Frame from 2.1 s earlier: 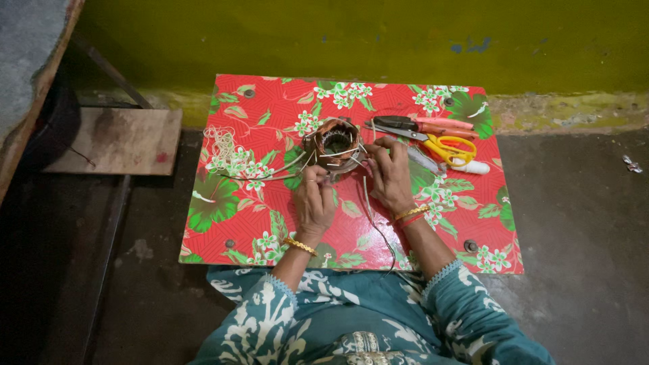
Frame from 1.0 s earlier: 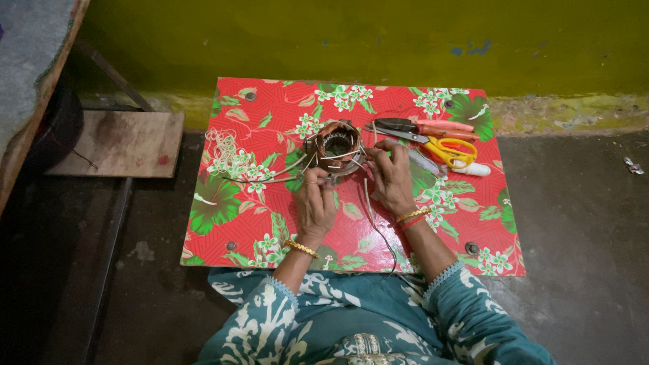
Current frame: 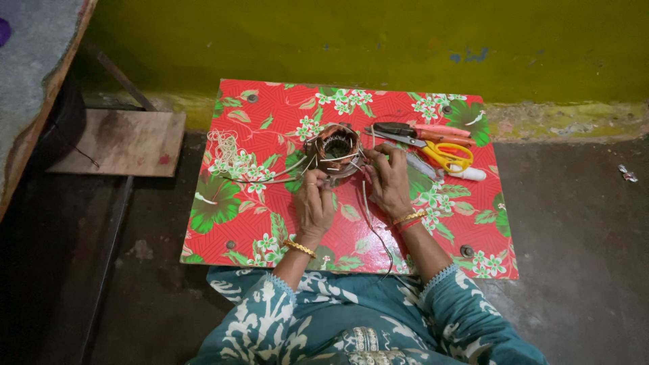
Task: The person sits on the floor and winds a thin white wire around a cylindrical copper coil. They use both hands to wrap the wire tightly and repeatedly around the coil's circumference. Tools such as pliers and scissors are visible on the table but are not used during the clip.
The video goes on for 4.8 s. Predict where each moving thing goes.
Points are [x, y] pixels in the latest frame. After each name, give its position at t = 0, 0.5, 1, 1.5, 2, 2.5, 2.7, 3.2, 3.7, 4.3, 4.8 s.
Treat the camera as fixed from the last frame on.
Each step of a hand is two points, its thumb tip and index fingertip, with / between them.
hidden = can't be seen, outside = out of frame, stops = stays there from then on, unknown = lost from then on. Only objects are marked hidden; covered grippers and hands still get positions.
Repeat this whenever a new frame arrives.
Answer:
right hand: [365, 167]/[368, 153] [365, 168]/[368, 154] [366, 167]/[367, 154] [364, 167]/[368, 154] [364, 169]/[368, 154] [363, 168]/[367, 154] [362, 168]/[372, 150] [363, 168]/[375, 156] [365, 160]/[374, 161] stops

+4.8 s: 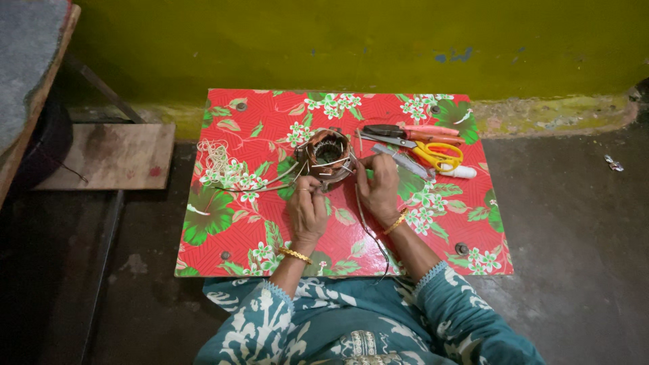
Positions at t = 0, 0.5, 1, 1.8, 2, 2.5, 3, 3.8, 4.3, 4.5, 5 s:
left hand: [316, 189]/[317, 185] [319, 189]/[318, 188] [319, 190]/[317, 184] [317, 192]/[317, 187] [313, 191]/[307, 185] [307, 179]/[300, 177] [306, 177]/[300, 175] [291, 145]/[291, 142] [293, 145]/[292, 150] stops
right hand: [359, 164]/[366, 166] [360, 153]/[355, 143] [350, 154]/[347, 142] [351, 146]/[354, 143] [361, 157]/[362, 152] [365, 169]/[370, 158] [366, 166]/[370, 157] [366, 166]/[369, 162] [365, 166]/[367, 165] stops

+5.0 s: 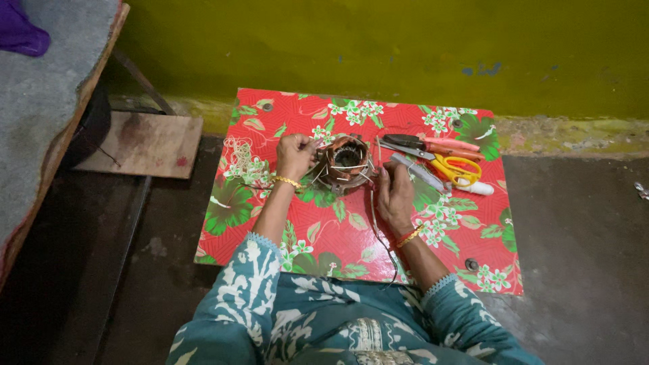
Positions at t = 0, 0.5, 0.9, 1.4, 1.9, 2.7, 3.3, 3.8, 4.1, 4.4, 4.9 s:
left hand: [318, 141]/[315, 147] [334, 123]/[334, 110] [329, 129]/[326, 119] [323, 126]/[323, 122] [331, 138]/[331, 136] [337, 133]/[331, 135] [337, 137]/[333, 135] [338, 138]/[336, 137] stops
right hand: [384, 170]/[385, 169] [354, 152]/[353, 129] [345, 142]/[340, 129] [356, 133]/[354, 115] [368, 132]/[363, 114] [352, 143]/[349, 138] [352, 146]/[349, 141] [353, 149]/[348, 143] [355, 142]/[352, 137] [373, 146]/[364, 139] [371, 157]/[364, 148]

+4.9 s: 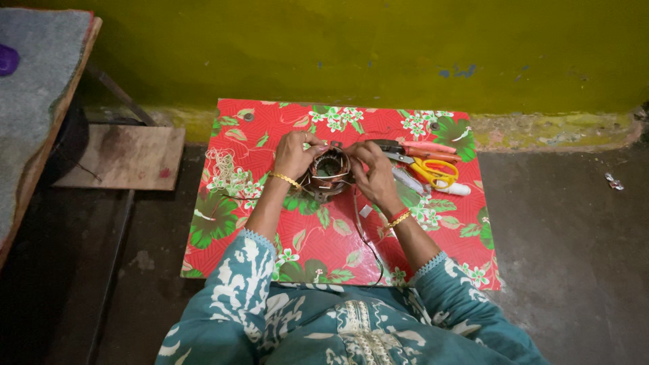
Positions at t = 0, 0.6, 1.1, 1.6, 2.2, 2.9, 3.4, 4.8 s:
left hand: [324, 147]/[319, 143] [323, 148]/[320, 143] [323, 149]/[320, 143] [325, 148]/[318, 143] [310, 156]/[304, 137] [340, 193]/[288, 155] [342, 190]/[288, 154] [345, 195]/[288, 153]
right hand: [353, 159]/[346, 151] [348, 157]/[339, 151] [339, 166]/[337, 151] [354, 157]/[344, 150] [364, 163]/[350, 152] [364, 171]/[356, 147] [365, 164]/[363, 137] [366, 147]/[354, 142]

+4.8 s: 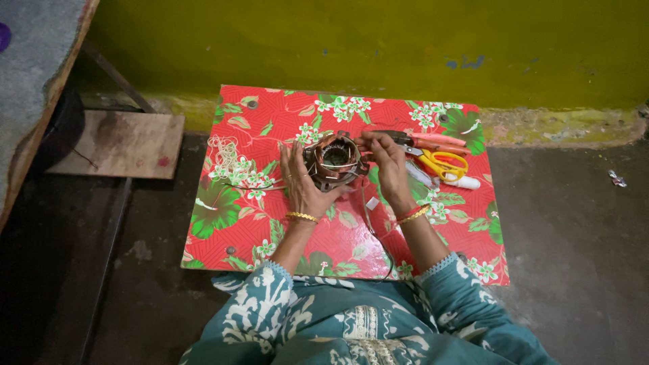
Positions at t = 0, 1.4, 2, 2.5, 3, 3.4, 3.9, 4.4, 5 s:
copper coil motor stator with white lead wires: [335, 161] [331, 142] stops
tangled bundle of thin white string: [223, 153] [223, 153] [223, 153] [223, 153] [223, 153] [224, 151] [256, 124] [329, 157] [285, 150]
left hand: [351, 189]/[295, 144] [320, 172]/[316, 163] [291, 183]/[281, 171] [285, 171]/[279, 169] [303, 175]/[296, 175] [241, 157]/[215, 149] [260, 126]/[258, 121] [335, 135]/[331, 137] [253, 140]/[256, 147]
right hand: [375, 140]/[363, 134] [365, 149]/[359, 155] [358, 237]/[377, 221] [374, 217]/[381, 213] [382, 177]/[385, 181] [385, 175]/[387, 181] [390, 160]/[388, 162] [337, 157]/[337, 156] [410, 134]/[408, 137]

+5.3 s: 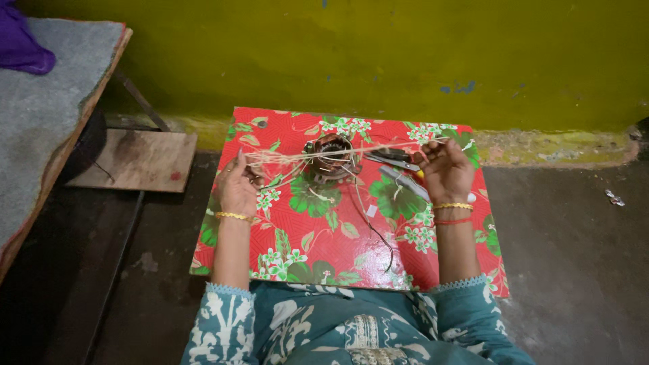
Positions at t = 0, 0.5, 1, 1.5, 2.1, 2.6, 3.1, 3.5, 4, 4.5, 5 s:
tangled bundle of thin white string: [279, 160] [255, 186] [351, 160] [271, 185] [267, 191] [328, 186] [308, 182] [291, 164] [289, 171] [308, 173] [295, 171]
left hand: [239, 155]/[246, 160] [229, 162]/[239, 171] [376, 180]/[374, 160] [261, 159]/[258, 162] [272, 179]/[268, 185] [317, 155]/[326, 161] [281, 148]/[290, 153] [250, 156]/[255, 160] [258, 157]/[266, 157] [292, 149]/[302, 151] [260, 157]/[268, 157]
right hand: [454, 140]/[445, 145] [462, 138]/[455, 141] [366, 151]/[360, 155] [465, 123]/[462, 132] [515, 128]/[510, 142] [374, 187]/[375, 171] [383, 198]/[381, 201] [487, 148]/[485, 158] [473, 166]/[479, 170] [327, 206]/[332, 193] [429, 166]/[426, 172]

